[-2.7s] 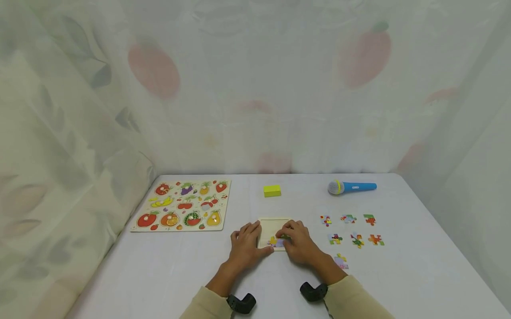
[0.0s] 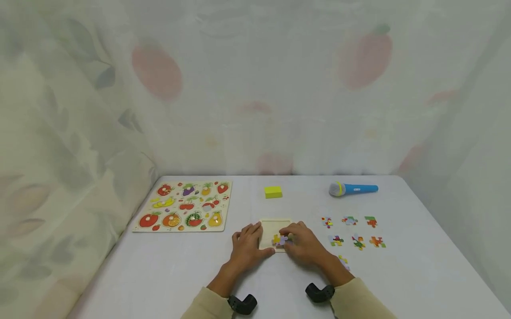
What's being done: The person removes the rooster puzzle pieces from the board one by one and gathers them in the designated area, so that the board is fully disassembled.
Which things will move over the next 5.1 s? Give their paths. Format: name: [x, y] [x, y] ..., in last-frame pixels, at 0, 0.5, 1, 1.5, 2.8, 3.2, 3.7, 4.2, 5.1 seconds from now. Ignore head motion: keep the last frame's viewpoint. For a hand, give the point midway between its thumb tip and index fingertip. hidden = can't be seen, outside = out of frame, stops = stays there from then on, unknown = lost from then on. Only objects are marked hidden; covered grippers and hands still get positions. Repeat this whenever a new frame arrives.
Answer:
yellow and purple puzzle piece: [279, 240] [299, 241] [328, 244] [357, 254] [366, 263] stops
right hand: [277, 240] [297, 240] [326, 244] [356, 253] [361, 252] [343, 236] [308, 225] [286, 226] [280, 239]

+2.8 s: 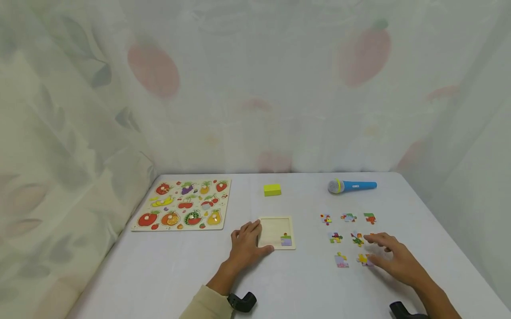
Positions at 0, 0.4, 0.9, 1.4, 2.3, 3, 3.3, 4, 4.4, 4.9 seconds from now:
green and purple puzzle piece: [286, 239] [286, 239] [286, 239] [286, 239] [286, 239] [286, 239] [286, 239] [285, 240] [285, 238] [295, 233]
right hand: [360, 249] [341, 233] [307, 223] [285, 224] [280, 237] [279, 240] [279, 241] [279, 241] [280, 237] [290, 232]

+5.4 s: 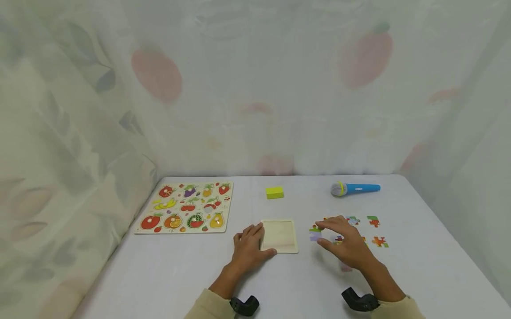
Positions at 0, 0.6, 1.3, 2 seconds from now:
green and purple puzzle piece: [315, 233] [354, 234] [385, 248] [391, 260]
right hand: [312, 235] [352, 236] [383, 247] [389, 260]

